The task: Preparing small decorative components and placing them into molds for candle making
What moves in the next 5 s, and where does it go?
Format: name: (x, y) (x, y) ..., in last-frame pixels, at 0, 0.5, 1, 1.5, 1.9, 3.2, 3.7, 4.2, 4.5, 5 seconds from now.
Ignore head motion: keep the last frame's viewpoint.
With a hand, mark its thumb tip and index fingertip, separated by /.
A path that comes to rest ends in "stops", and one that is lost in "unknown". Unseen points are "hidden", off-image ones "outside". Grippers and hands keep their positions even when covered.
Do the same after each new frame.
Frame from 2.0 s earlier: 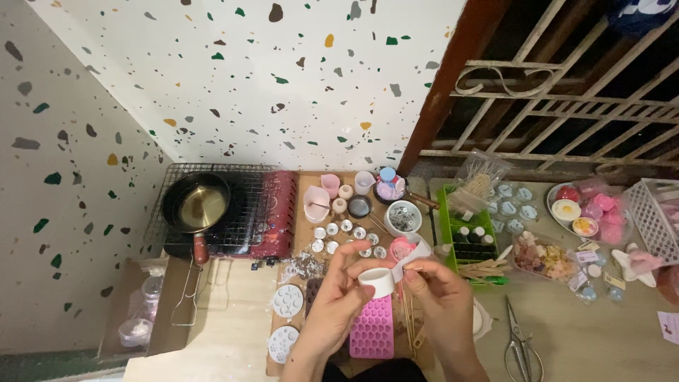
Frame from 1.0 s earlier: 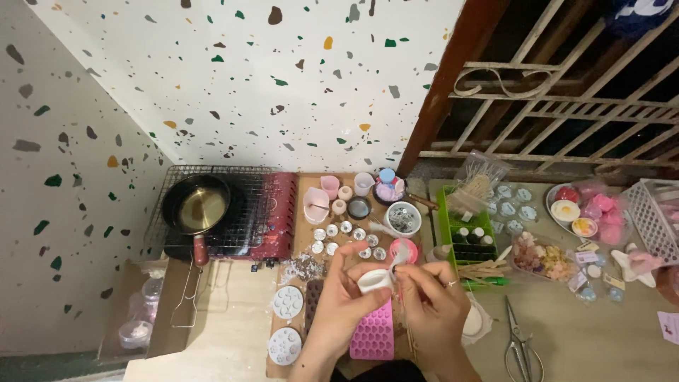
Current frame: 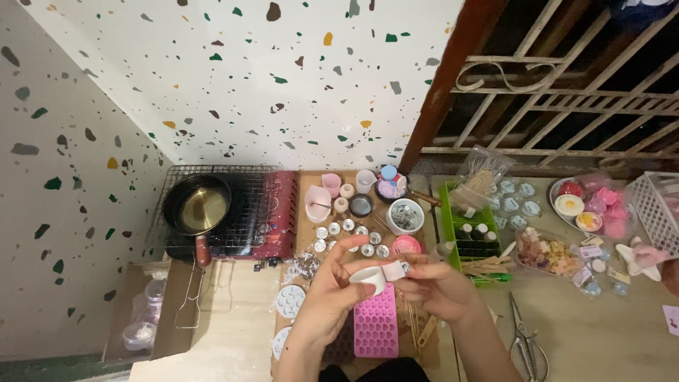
white roll of adhesive dots: (367, 280) (350, 273) (247, 241) (245, 242) (249, 241) (281, 230) (288, 233) (303, 235) (314, 241) (368, 246)
small wick with metal tab: (404, 266) (388, 261) (358, 239) (328, 237) (324, 235) stops
small wick with metal tab: hidden hidden hidden hidden hidden hidden hidden (420, 218) (413, 219) (386, 230)
left hand: (370, 296)/(367, 239) (355, 290)/(348, 236) (247, 248)/(230, 229) (243, 247)/(227, 232) (248, 246)/(233, 232) (279, 228)/(271, 216) (285, 233)/(277, 220) (302, 230)/(296, 219) (318, 242)/(320, 222) (376, 233)/(384, 235)
right hand: (410, 273)/(392, 260) (395, 271)/(380, 261) (361, 242)/(358, 240) (335, 245)/(332, 239) (330, 243)/(329, 239) (419, 235)/(420, 232) (415, 234)/(418, 234) (421, 225)/(420, 218) (415, 223)/(416, 214) (393, 232)/(392, 232)

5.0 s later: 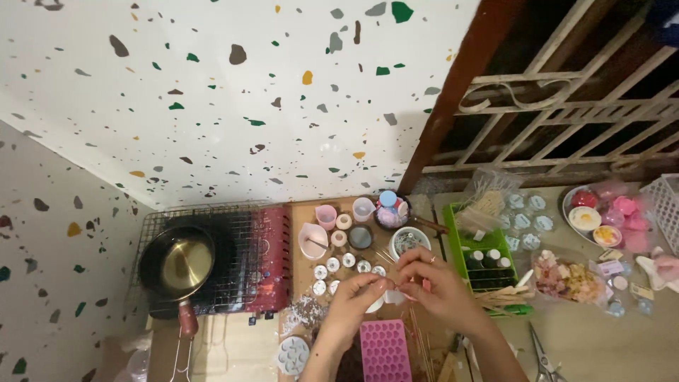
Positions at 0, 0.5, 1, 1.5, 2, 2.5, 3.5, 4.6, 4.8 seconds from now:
white roll of adhesive dots: (375, 301) (386, 331) (404, 348) (409, 353) (422, 380) (403, 366) (400, 351) outside outside
small wick with metal tab: (393, 282) (403, 305) (415, 323) (438, 363) (445, 344) (437, 338) (419, 335) (409, 356) (410, 361)
left hand: (382, 286)/(390, 286) (398, 314)/(400, 306) (407, 326)/(410, 318) (421, 361)/(412, 303) outside/(422, 320) outside/(396, 313) (405, 361)/(386, 306) outside/(384, 317) outside/(380, 319)
right hand: (401, 286)/(400, 286) (412, 318)/(412, 313) (425, 341)/(421, 332) outside (455, 355)/(448, 341) (447, 352)/(443, 338) (426, 346)/(426, 336) (419, 354)/(411, 353) (416, 358)/(405, 353)

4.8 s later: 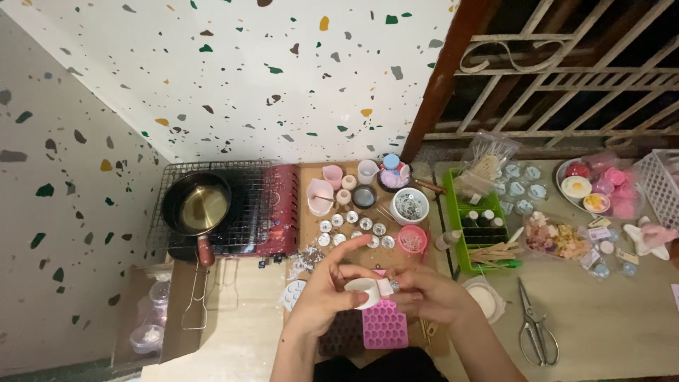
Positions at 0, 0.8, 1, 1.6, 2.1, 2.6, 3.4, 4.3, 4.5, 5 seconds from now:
white roll of adhesive dots: (362, 293) (197, 277) (193, 275) (208, 267) (210, 270) (210, 270) (217, 271) (227, 270) (233, 268) (320, 274)
small wick with metal tab: (394, 284) (366, 248) (357, 242) (347, 243) (345, 245) (344, 243) (341, 240) (348, 238) (348, 237) (326, 243)
left hand: (363, 303)/(368, 238) (181, 270)/(188, 266) (177, 269)/(184, 266) (191, 263)/(197, 259) (194, 265)/(200, 261) (196, 264)/(201, 263) (203, 265)/(208, 262) (214, 264)/(214, 261) (224, 266)/(222, 256) (322, 255)/(330, 249)
right hand: (400, 282)/(390, 278) (370, 252)/(368, 249) (356, 247)/(356, 242) (347, 249)/(347, 246) (346, 251)/(347, 248) (346, 250)/(345, 246) (343, 246)/(342, 244) (349, 241)/(350, 236) (347, 242)/(349, 237) (331, 249)/(330, 238)

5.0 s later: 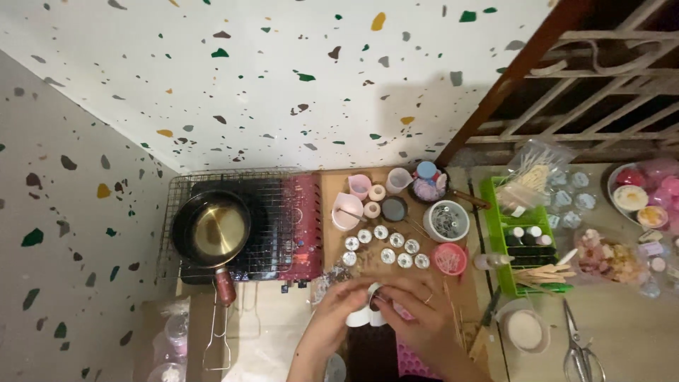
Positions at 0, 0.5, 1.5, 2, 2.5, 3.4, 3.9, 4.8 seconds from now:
white roll of adhesive dots: (360, 315) (402, 334) (408, 341) (322, 361) (316, 341) (334, 324) (334, 327) (423, 301)
small wick with metal tab: (377, 297) (436, 338) (436, 342) (388, 260) (372, 257) stops
small wick with metal tab: hidden hidden hidden hidden hidden (452, 225) (449, 229) (439, 292)
aluminium tealight cup: (377, 297) (424, 322) (427, 332) (388, 260) (372, 257) stops
left hand: (362, 295)/(368, 282) (400, 305)/(407, 301) (407, 302)/(426, 308) (316, 364)/(324, 338) (307, 349)/(314, 318) (331, 329)/(333, 307) (332, 331)/(333, 309) (438, 300)/(442, 297)
right hand: (381, 301)/(382, 291) (431, 321)/(430, 309) (434, 323)/(429, 315) (395, 258)/(388, 254) (438, 237)/(434, 230) (455, 232)/(453, 228) (452, 234)/(452, 229) (446, 308)/(443, 298)

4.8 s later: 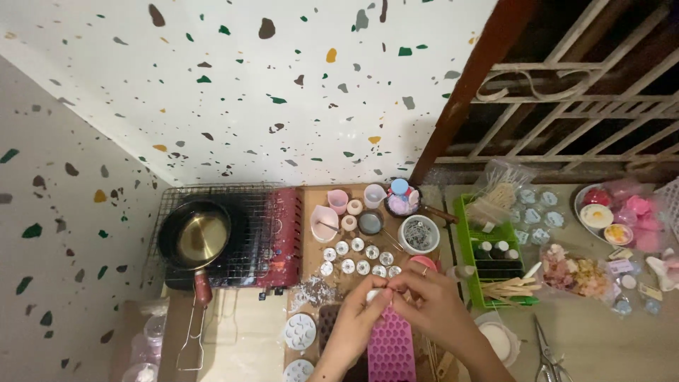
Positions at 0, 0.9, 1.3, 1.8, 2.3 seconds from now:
white roll of adhesive dots: (376, 296) (380, 312) (392, 327) stops
small wick with metal tab: (388, 286) (411, 322) (417, 316) (422, 306) (418, 306)
left hand: (389, 295)/(394, 293) (380, 315)/(374, 281) (393, 337)/(380, 281) (380, 340)/(369, 280) (381, 345)/(374, 284)
right hand: (391, 299)/(389, 290) (428, 351)/(428, 346) (423, 326)/(418, 314) (433, 314)/(428, 300) (423, 315)/(421, 306)

